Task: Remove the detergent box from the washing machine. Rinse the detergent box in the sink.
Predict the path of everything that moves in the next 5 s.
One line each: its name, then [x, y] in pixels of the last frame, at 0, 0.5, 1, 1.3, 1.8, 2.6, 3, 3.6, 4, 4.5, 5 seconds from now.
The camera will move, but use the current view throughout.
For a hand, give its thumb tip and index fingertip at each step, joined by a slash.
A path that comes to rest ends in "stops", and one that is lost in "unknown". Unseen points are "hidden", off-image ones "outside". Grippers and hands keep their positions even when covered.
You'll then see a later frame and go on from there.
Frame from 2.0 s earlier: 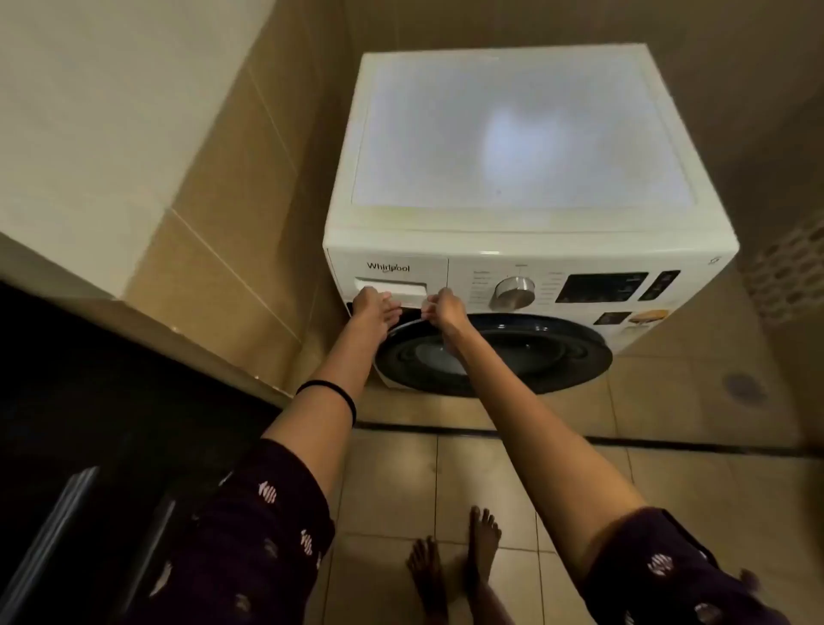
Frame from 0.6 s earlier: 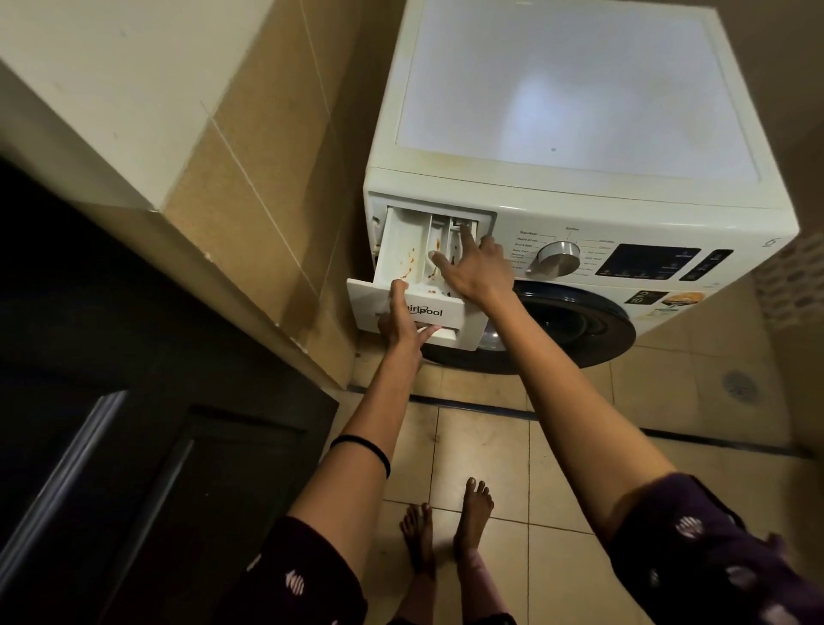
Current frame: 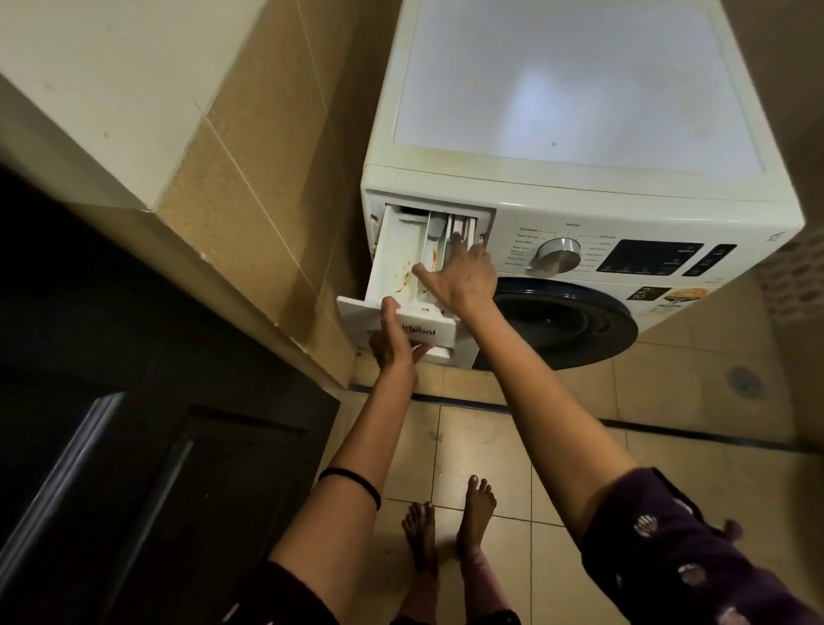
white detergent drawer: [415, 276] [402, 318] [590, 215] outside outside outside outside outside outside outside outside
left hand: [394, 302]/[400, 314] [353, 364]/[360, 356] [484, 195]/[497, 219] outside outside outside outside outside outside outside outside
right hand: [416, 261]/[460, 232] [396, 318]/[451, 281] [709, 177]/[802, 152] outside outside outside outside outside outside outside outside

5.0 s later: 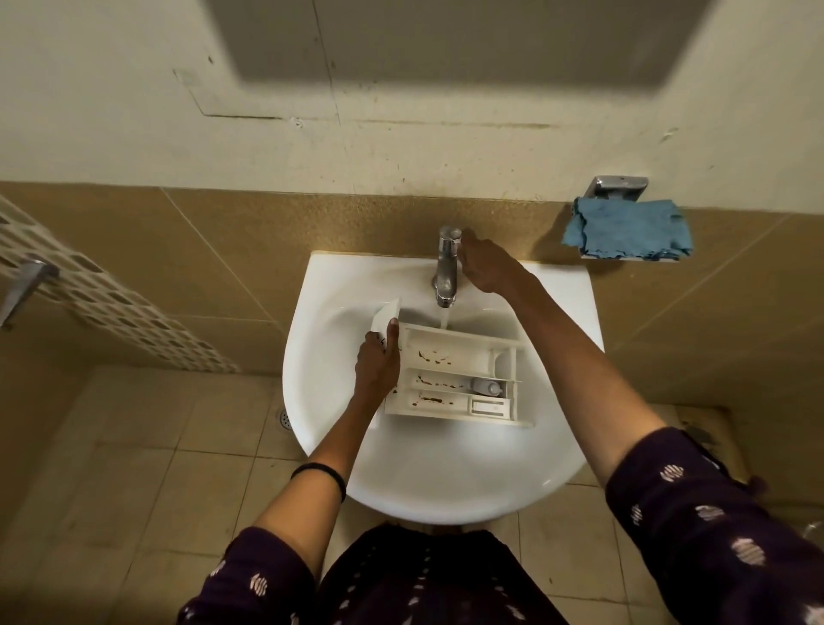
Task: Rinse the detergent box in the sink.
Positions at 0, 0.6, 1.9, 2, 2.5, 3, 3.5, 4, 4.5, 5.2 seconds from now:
right hand: [461, 253]/[466, 240] [460, 249]/[463, 242] [433, 358]/[425, 353] [426, 371]/[412, 357] [449, 366]/[445, 364] [445, 367]/[441, 363] [447, 331]/[440, 331] [414, 330]/[407, 319] [393, 334]/[400, 325] [429, 351]/[416, 351]

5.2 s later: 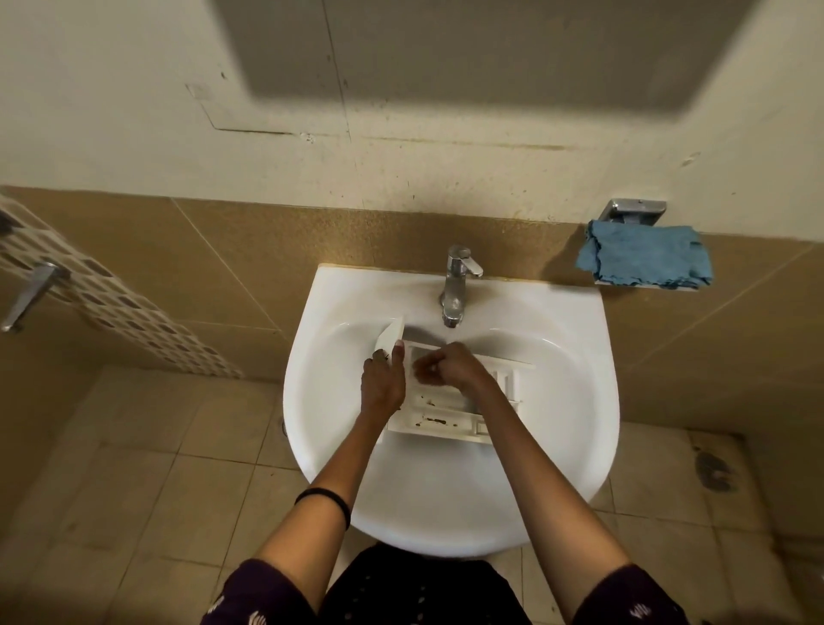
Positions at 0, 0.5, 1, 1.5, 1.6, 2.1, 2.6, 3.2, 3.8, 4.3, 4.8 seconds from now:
left hand: [396, 342]/[390, 355] [399, 343]/[388, 358] [400, 343]/[389, 356] [373, 347]/[381, 348] [374, 345]/[390, 352] [394, 339]/[391, 350] [393, 339]/[390, 349] [374, 342]/[383, 348] [378, 347]/[385, 351] [414, 345]/[390, 367] [404, 345]/[380, 355]
right hand: [434, 371]/[421, 370] [434, 379]/[423, 364] [449, 389]/[423, 380] [448, 339]/[438, 335] [426, 356]/[412, 359] [391, 416]/[408, 377] [399, 400]/[414, 380] [397, 375]/[419, 374] [420, 376]/[405, 382] [385, 428]/[401, 391] [424, 389]/[413, 385]

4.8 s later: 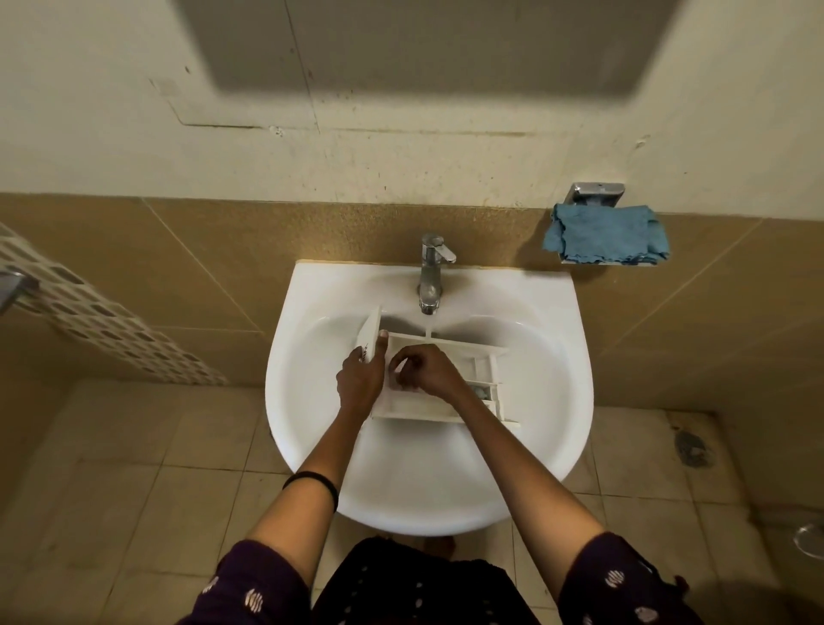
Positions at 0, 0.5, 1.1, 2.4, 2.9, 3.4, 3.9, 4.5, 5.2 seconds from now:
left hand: [382, 333]/[361, 346] [373, 334]/[366, 358] [374, 332]/[369, 359] [375, 334]/[367, 355] [374, 334]/[366, 355] [351, 348]/[357, 353] [352, 357]/[366, 368] [353, 351]/[368, 362] [374, 333]/[366, 354]
right hand: [404, 376]/[394, 373] [411, 372]/[397, 379] [402, 398]/[413, 387] [438, 255]/[445, 256] [456, 254]/[448, 261] [402, 338]/[391, 335] [374, 359]/[389, 360] [383, 346]/[399, 357] [429, 333]/[412, 333]

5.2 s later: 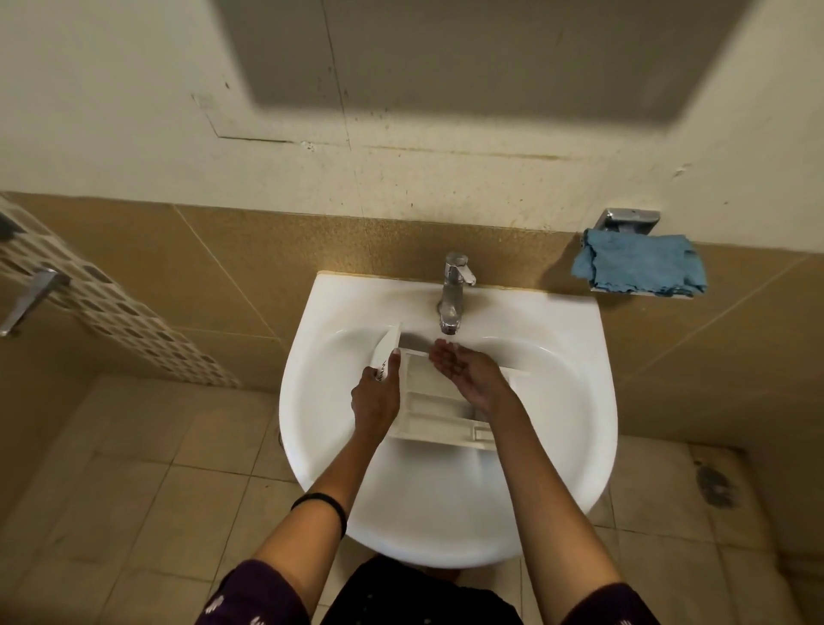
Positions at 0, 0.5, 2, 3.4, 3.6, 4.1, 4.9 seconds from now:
right hand: [448, 352]/[430, 352] [464, 394]/[453, 409] [455, 354]/[446, 348] [449, 430]/[452, 424] [419, 427]/[425, 431] [460, 349]/[447, 343] [501, 378]/[491, 375]

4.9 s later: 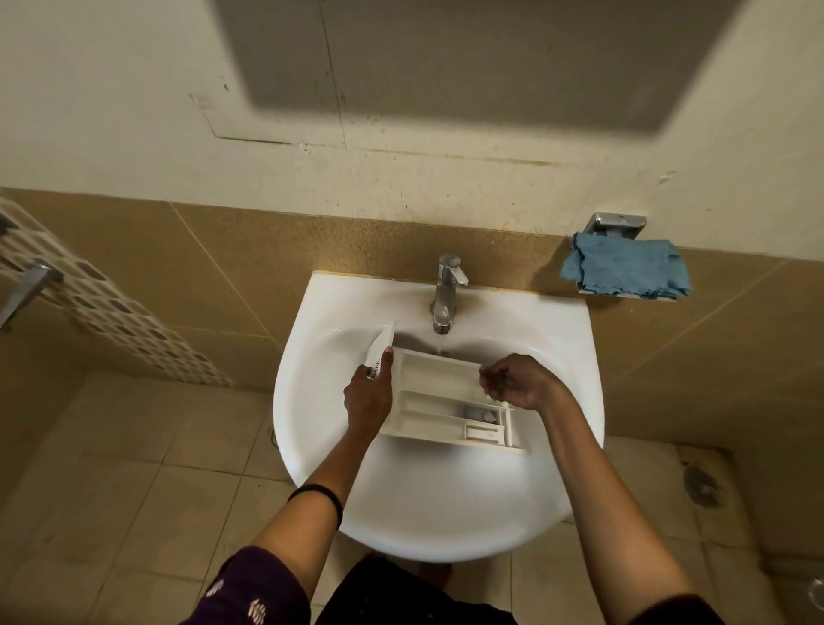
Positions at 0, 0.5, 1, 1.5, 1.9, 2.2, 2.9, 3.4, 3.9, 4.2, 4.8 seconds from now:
white detergent drawer: [442, 398] [441, 398] [441, 399] [438, 398] [438, 398] [438, 397] [441, 398] [438, 398] [425, 397] [411, 390] [415, 391]
left hand: [384, 351]/[375, 369] [385, 351]/[377, 371] [385, 351]/[376, 370] [364, 354]/[371, 364] [361, 360]/[369, 366] [363, 359]/[370, 364] [363, 358]/[372, 366] [365, 359]/[373, 366] [377, 352]/[356, 365] [378, 342]/[351, 345] [372, 348]/[358, 354]
right hand: [492, 378]/[483, 375] [513, 404]/[502, 412] [460, 347]/[444, 344] [414, 362]/[397, 366] [441, 348]/[429, 341] [420, 372]/[421, 374] [419, 380]/[422, 379] [434, 370]/[421, 372] [467, 391]/[476, 382] [452, 386]/[460, 380] [441, 344]/[434, 340]

